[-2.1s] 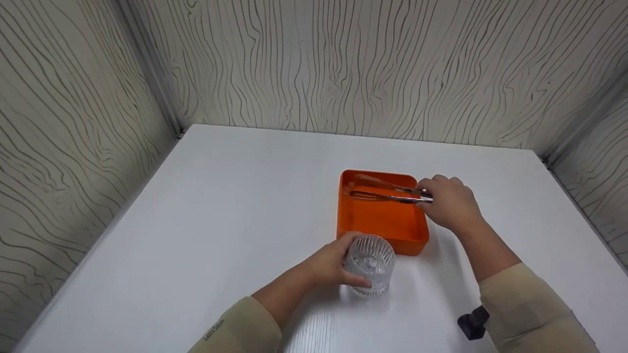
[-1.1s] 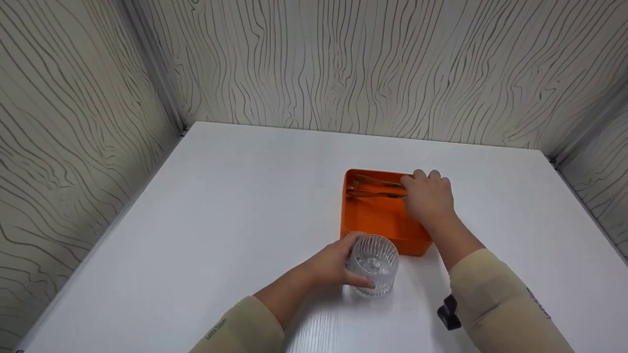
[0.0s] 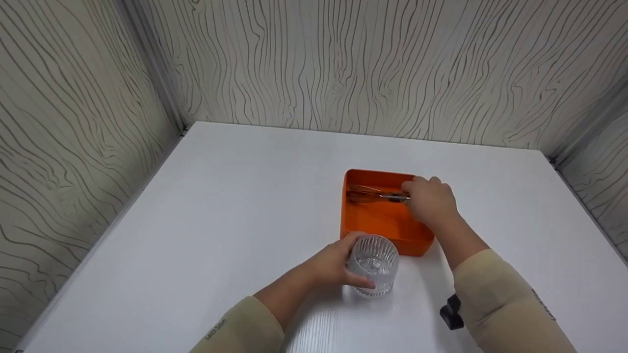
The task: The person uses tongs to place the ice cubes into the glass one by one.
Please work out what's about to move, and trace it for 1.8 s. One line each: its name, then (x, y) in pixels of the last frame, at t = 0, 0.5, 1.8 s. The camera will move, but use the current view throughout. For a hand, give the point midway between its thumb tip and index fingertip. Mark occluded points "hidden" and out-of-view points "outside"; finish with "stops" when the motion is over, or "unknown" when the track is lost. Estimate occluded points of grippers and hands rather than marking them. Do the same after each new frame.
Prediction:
metal tongs: (391, 197) (393, 197) (411, 190)
clear ice cube: (352, 196) (354, 196) (370, 184)
right hand: (413, 210) (417, 209) (441, 205)

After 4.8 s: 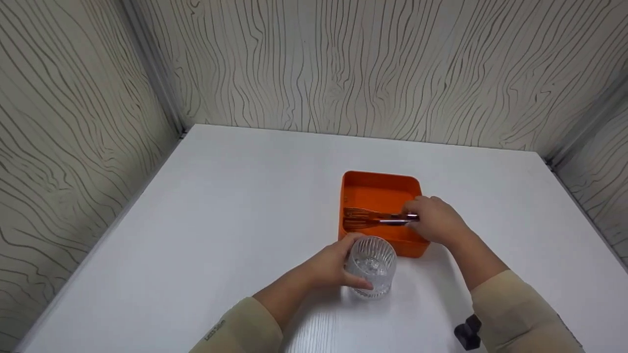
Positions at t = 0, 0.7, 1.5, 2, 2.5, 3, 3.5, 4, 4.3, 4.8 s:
metal tongs: (390, 219) (389, 218) (409, 207) (419, 229) (421, 237) (422, 233) (416, 213) (397, 203) (390, 203) (389, 201)
clear ice cube: hidden hidden (364, 207) (371, 232) hidden hidden hidden hidden hidden hidden
right hand: (413, 230) (414, 229) (439, 221) (450, 238) (454, 246) (454, 243) (446, 227) (425, 218) (414, 215) (410, 213)

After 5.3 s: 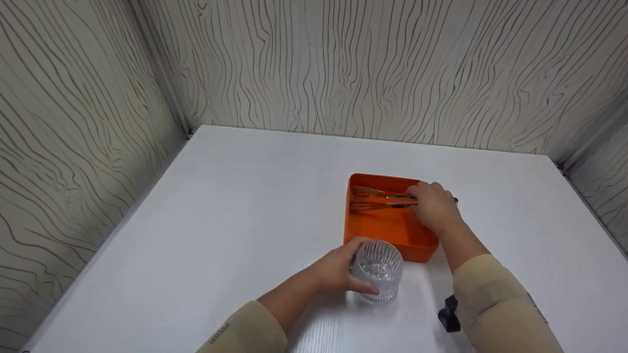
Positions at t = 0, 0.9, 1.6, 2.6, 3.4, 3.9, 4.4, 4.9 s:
metal tongs: (395, 201) (395, 205) (401, 209) (416, 205) (427, 210) (435, 235) (435, 241) (431, 230)
clear ice cube: hidden hidden (359, 208) (369, 202) (375, 211) (383, 244) hidden hidden
right hand: (416, 211) (416, 215) (423, 221) (442, 218) (460, 222) (468, 244) (462, 248) (458, 240)

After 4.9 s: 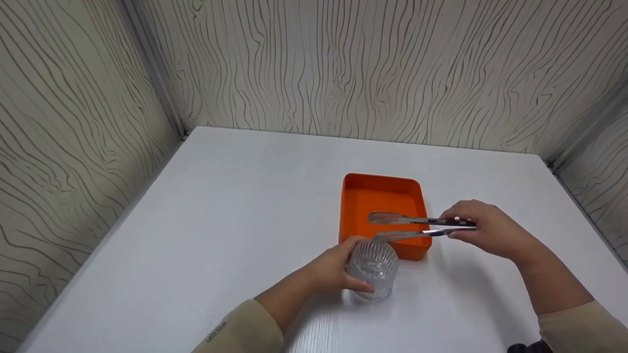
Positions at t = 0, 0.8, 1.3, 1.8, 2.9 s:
metal tongs: (424, 227) (402, 209) (396, 212) stops
right hand: (450, 237) (429, 225) (419, 227) stops

